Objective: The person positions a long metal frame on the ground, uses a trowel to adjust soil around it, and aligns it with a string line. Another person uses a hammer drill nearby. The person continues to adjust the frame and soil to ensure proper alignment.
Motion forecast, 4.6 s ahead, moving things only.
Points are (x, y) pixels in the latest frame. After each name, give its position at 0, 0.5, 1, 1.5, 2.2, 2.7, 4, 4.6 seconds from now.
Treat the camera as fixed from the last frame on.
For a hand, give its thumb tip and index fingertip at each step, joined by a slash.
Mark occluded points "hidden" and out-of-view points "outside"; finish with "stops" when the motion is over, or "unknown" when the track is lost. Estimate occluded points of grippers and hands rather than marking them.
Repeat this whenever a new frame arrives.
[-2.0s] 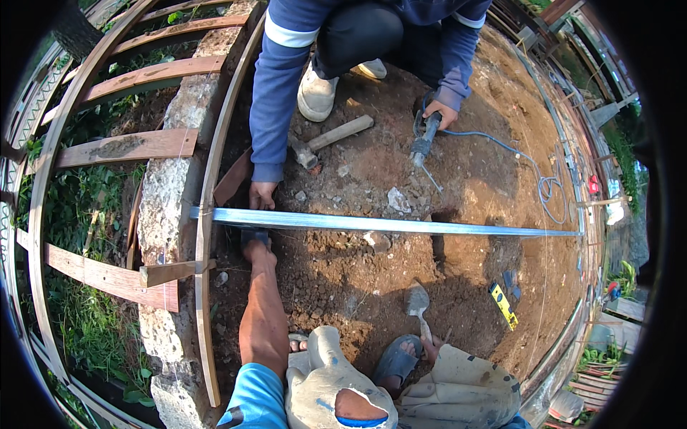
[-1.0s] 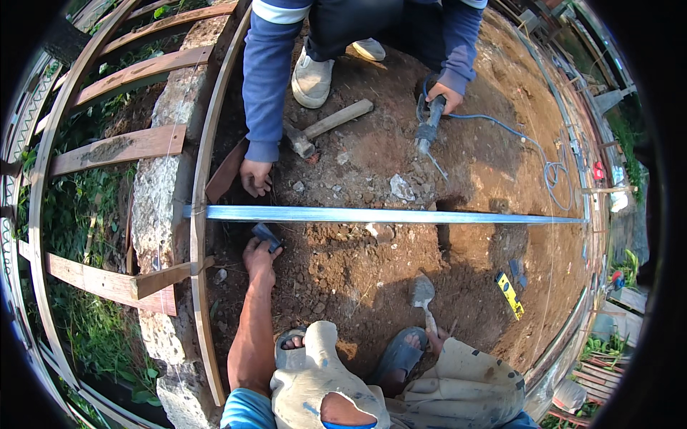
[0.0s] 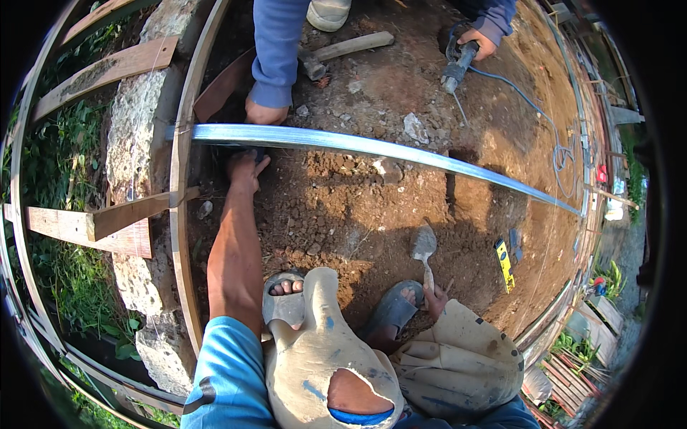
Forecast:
steel trowel with wooden handle: (425, 255) (426, 256) (425, 256) (422, 259) (419, 261) (420, 263) (408, 268) (413, 268)
left hand: (256, 150)/(252, 147) (253, 153)/(250, 149) (260, 146)/(252, 146) (299, 157)/(273, 137) (275, 128)/(266, 136) (295, 114)/(267, 117) (275, 120)/(251, 126) (287, 168)/(262, 152)
right hand: (425, 286)/(422, 285) (426, 285)/(421, 290) (426, 286)/(422, 286) (420, 289)/(419, 290) (417, 291)/(417, 295) (418, 295)/(418, 299) (418, 300)/(417, 299) (423, 301)/(426, 301)

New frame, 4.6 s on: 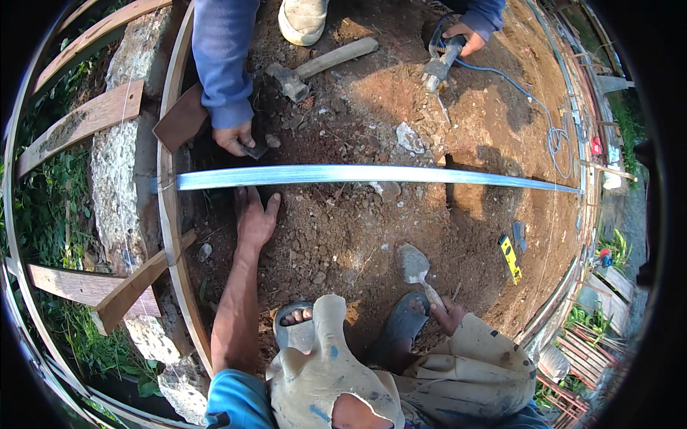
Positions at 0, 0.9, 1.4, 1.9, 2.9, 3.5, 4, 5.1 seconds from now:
steel trowel with wooden handle: (420, 277) (292, 224) (268, 185) (267, 183) (252, 223) (256, 187) (244, 204) (360, 248)
left hand: (281, 195)/(254, 179) (258, 227)/(244, 213) (258, 232)/(244, 214) (258, 227)/(246, 210) (259, 231)/(246, 213) (257, 234)/(247, 216) (251, 233)/(241, 213) (257, 196)/(222, 179)
right hand: (432, 309)/(436, 307) (293, 267)/(298, 236) (260, 232)/(269, 205) (263, 224)/(266, 208) (237, 241)/(263, 225) (229, 224)/(238, 207) (235, 212)/(241, 206) (366, 288)/(369, 267)

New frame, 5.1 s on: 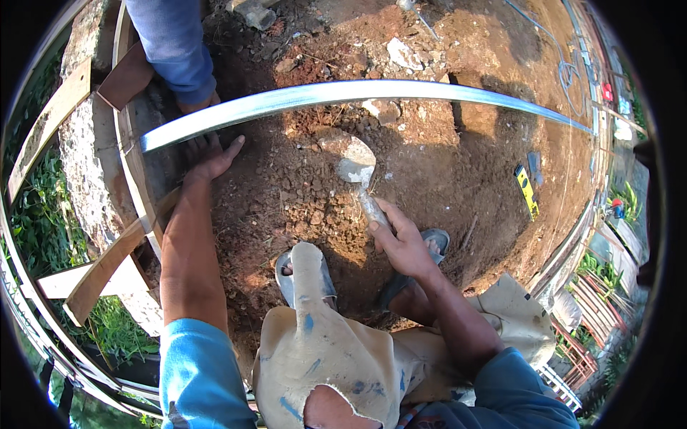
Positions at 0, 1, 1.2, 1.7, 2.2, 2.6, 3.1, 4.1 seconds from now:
steel trowel with wooden handle: (361, 180) (358, 188) (389, 186) (401, 187) (395, 189) (393, 190) (389, 187) (438, 179)
left hand: (243, 140)/(205, 131) (249, 134)/(241, 136) (308, 207)/(301, 193) (251, 102)/(234, 95) (238, 142)/(214, 134) (236, 136)/(206, 127) (243, 135)/(229, 127) (337, 252)/(326, 233)
right hand: (371, 225)/(372, 201) (362, 233)/(362, 215) (385, 227)/(384, 212) (395, 218)/(392, 212) (386, 220)/(384, 217) (378, 226)/(381, 219) (371, 221)/(375, 212) (424, 195)/(421, 203)

